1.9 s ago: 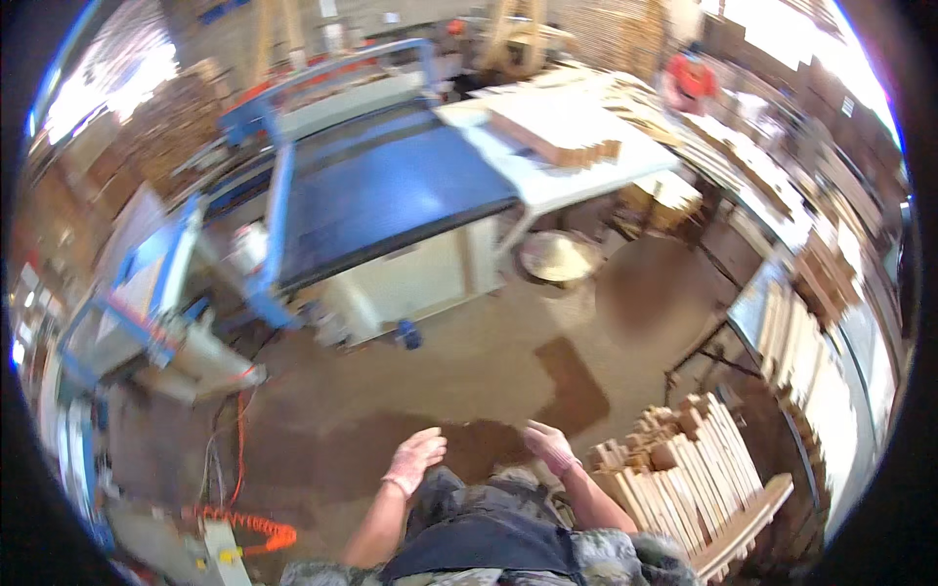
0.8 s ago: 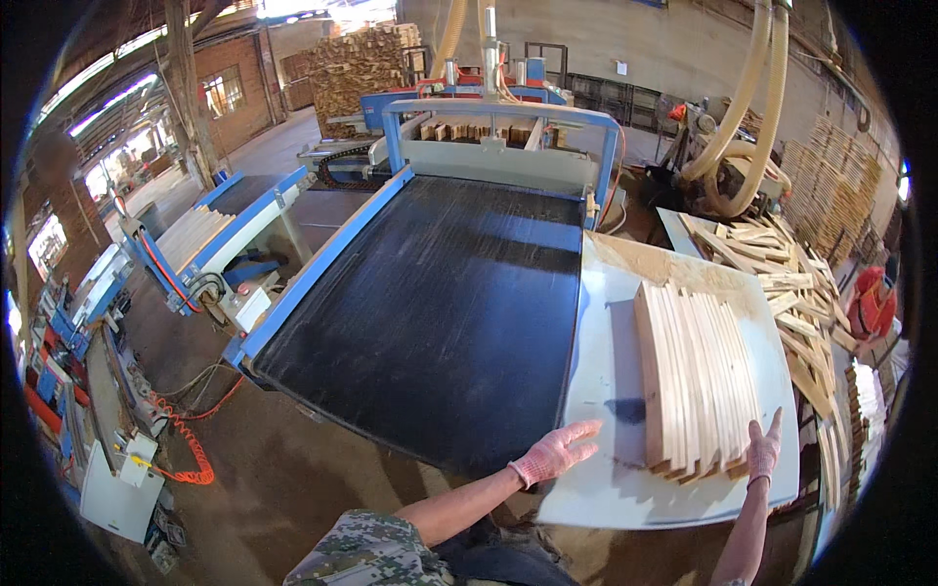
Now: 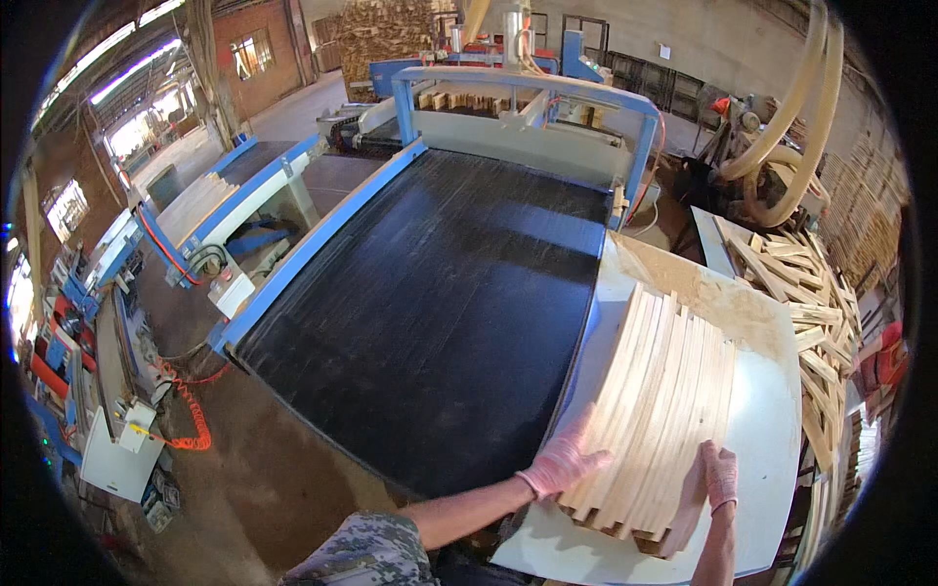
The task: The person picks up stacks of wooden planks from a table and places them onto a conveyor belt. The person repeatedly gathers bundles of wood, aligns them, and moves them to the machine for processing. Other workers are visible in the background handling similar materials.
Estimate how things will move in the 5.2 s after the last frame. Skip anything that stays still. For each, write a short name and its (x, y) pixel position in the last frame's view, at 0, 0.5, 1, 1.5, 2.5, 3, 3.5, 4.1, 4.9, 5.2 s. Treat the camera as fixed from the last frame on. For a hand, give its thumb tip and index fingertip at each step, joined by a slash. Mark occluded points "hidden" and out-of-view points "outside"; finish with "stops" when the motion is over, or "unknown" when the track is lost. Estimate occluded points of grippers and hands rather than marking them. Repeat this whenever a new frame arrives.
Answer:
small bundle of wooden slats: (651, 418) (436, 349) (333, 293) (380, 274) hidden hidden hidden hidden hidden hidden
left hand: (608, 455)/(589, 403) (375, 377)/(370, 330) (298, 306)/(284, 281) (370, 337)/(384, 312) outside outside unknown
right hand: (710, 444)/(705, 459) (476, 387)/(494, 389) (329, 316)/(345, 319) (410, 519)/(415, 527) outside unknown

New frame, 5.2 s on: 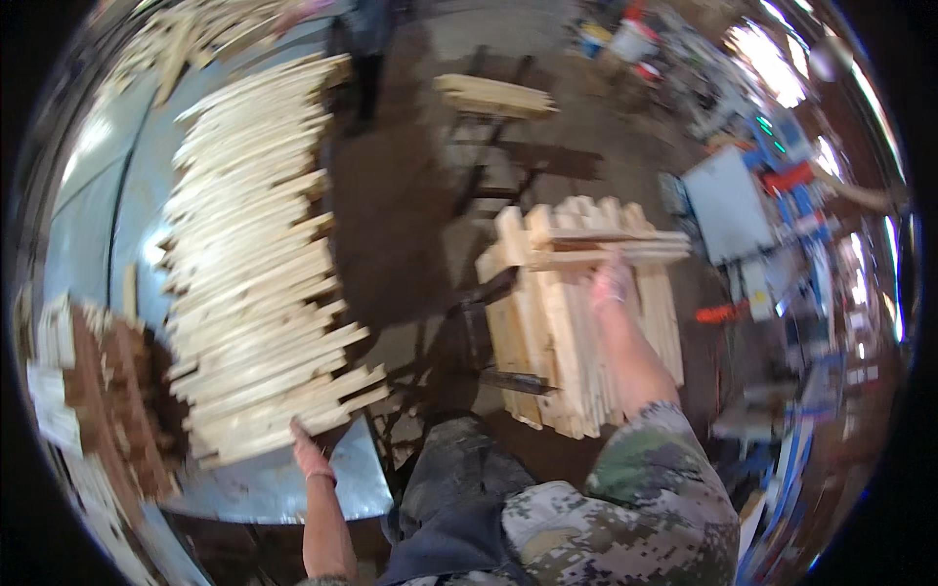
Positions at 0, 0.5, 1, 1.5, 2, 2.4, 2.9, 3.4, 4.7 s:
wide bundle of wooden slats: (267, 359) (275, 372) (259, 382) (259, 408) (290, 451) (326, 491) outside outside outside
left hand: (291, 420)/(307, 420) (300, 430)/(307, 433) (317, 466)/(313, 467) (288, 497)/(285, 494) (317, 522)/(318, 508) (365, 548)/(359, 528) outside outside outside
right hand: (616, 249)/(606, 252) (382, 296)/(387, 274) (352, 264)/(354, 261) (271, 288)/(271, 281) (317, 362)/(317, 351) (348, 394)/(351, 399) (297, 471)/(299, 466) outside outside

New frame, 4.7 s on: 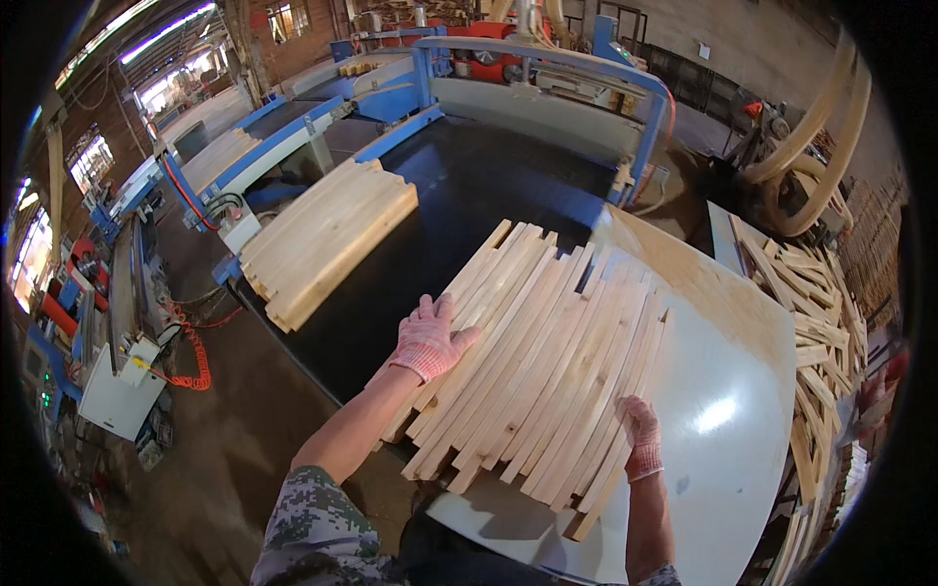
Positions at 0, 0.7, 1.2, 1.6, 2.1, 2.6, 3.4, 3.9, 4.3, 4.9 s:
wide bundle of wooden slats: (528, 366) (440, 311) (460, 324) (490, 356) stops
left hand: (475, 330)/(441, 294) (370, 275)/(352, 244) (383, 276)/(371, 245) (589, 508)/(601, 498) outside unknown
right hand: (634, 405)/(634, 398) (502, 336)/(523, 362) (495, 405)/(502, 398) outside/(556, 565) outside outside unknown

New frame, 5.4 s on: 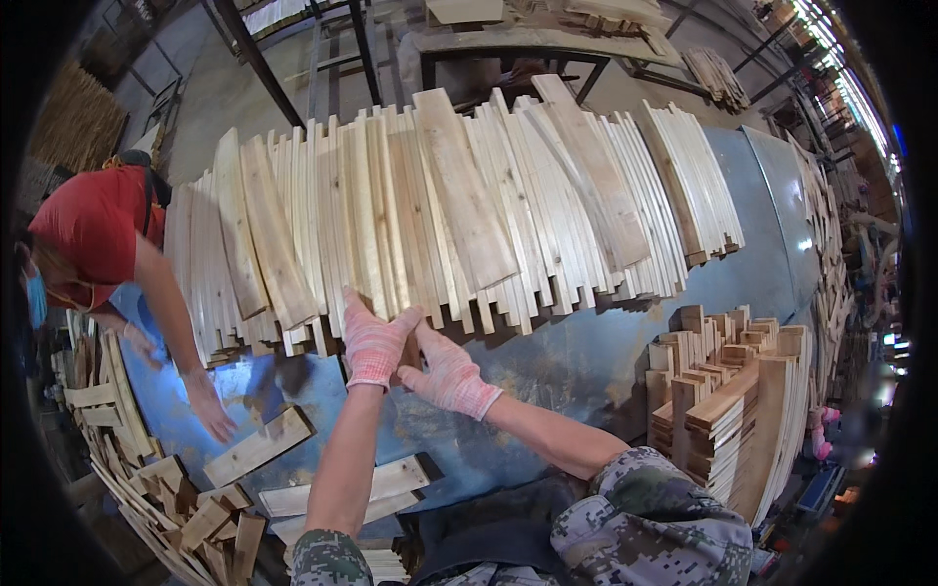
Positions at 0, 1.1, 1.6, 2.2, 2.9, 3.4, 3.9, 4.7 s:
bunch of a few wooden planks: (381, 234) (383, 244) (393, 249) (387, 521) (344, 584) (313, 567) (320, 563) hidden
broad pinkish wooden plank: (465, 190) (429, 233) (491, 235) (397, 200) stops
left hand: (416, 313)/(345, 289) (401, 311)/(337, 271) (404, 274)/(343, 236) (432, 541)/(358, 502) (361, 574)/outside (350, 537)/(325, 548) (351, 545)/(343, 554) (349, 529)/(348, 526)
right hand: (400, 373)/(412, 317) (446, 331)/(457, 318) (537, 326)/(552, 299) (525, 378)/(528, 347) (471, 474)/(465, 449) (478, 494)/(478, 471) (473, 503)/(474, 481) (551, 376)/(563, 351)

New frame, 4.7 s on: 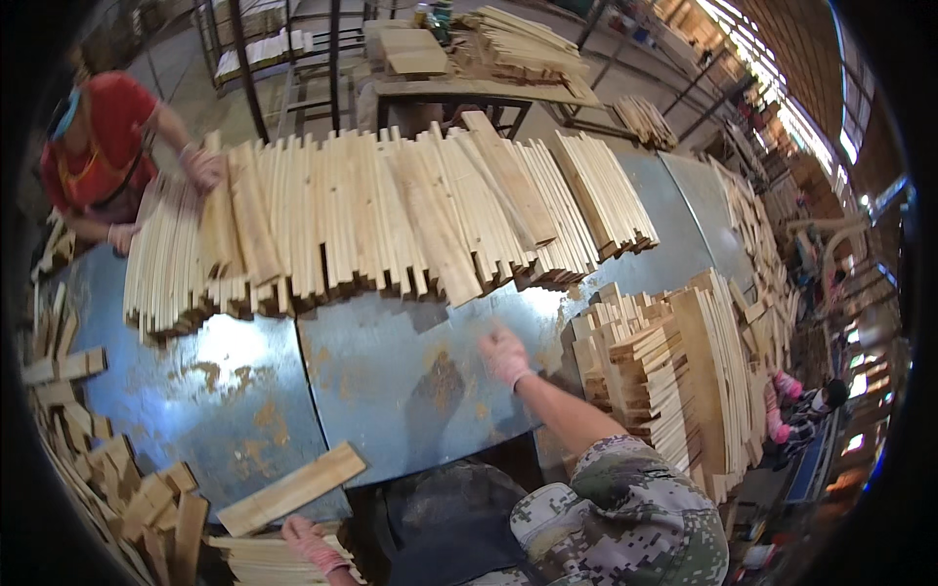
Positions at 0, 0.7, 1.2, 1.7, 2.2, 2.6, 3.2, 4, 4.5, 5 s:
broad pinkish wooden plank: (434, 223) (430, 214) (421, 235) (435, 235) (421, 260) (423, 238) (423, 238) (423, 238) (418, 240) (426, 264)
long tan wooden plank: (511, 179) (517, 179) (510, 179) (481, 209) (460, 240) (536, 255) (695, 359) (699, 375) stops
curved yellowish wooden plank: (491, 188) (491, 188) (485, 192) (461, 215) (438, 248) (449, 256) (449, 256) (449, 256) (449, 257) (456, 279)
large bundle of wooden slats: (403, 212) (403, 212) (403, 212) (403, 212) (403, 212) (403, 212) (403, 212) (403, 212) (402, 223) (409, 232)
left hand: (297, 514)/(296, 513) (480, 293)/(426, 263) (449, 304)/(413, 276) (474, 302)/(438, 277) (448, 340)/(420, 307) (509, 405)/(495, 346) (404, 335)/(398, 338) (347, 307)/(323, 307) (358, 292)/(319, 281) (352, 310)/(330, 309)
right hand: (484, 339)/(494, 323) (518, 238)/(544, 223) (516, 236)/(535, 237) (485, 281)/(501, 264) (462, 320)/(472, 298) (541, 293)/(548, 272) (707, 420)/(728, 400) (497, 288)/(516, 261) (501, 286)/(511, 254) (511, 299)/(515, 269)

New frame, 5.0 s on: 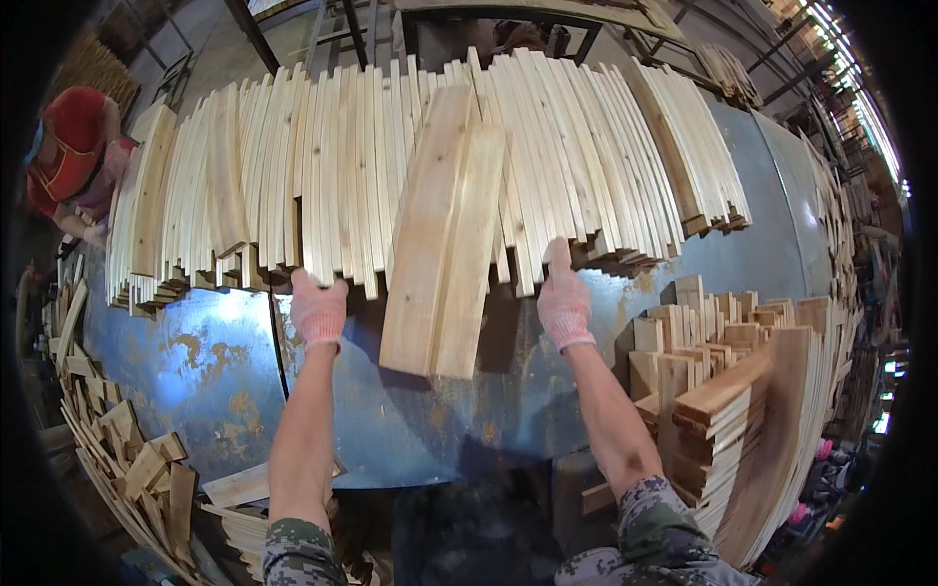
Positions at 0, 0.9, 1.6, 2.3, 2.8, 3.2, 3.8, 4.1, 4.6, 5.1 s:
broad pinkish wooden plank: (425, 231) (453, 409) (433, 359) (454, 393) (416, 480) (332, 541) outside outside outside outside
curved yellowish wooden plank: (471, 252) (499, 429) (469, 389) (485, 426) (493, 498) (390, 537) outside outside outside outside
large bundle of wooden slats: (428, 179) (435, 380) (447, 363) (452, 388) (388, 475) (295, 524) outside outside outside outside
left hand: (335, 287)/(309, 284) (344, 470)/(334, 470) (302, 360)/(298, 352) (326, 380)/(341, 371) (263, 466)/(273, 463) (266, 568)/(253, 536) outside outside outside outside
right hand: (551, 282)/(561, 239) (568, 470)/(592, 430) (569, 346)/(574, 328) (549, 388)/(540, 361) (584, 432)/(570, 421) (468, 436)/(464, 422) outside/(276, 578) outside outside outside

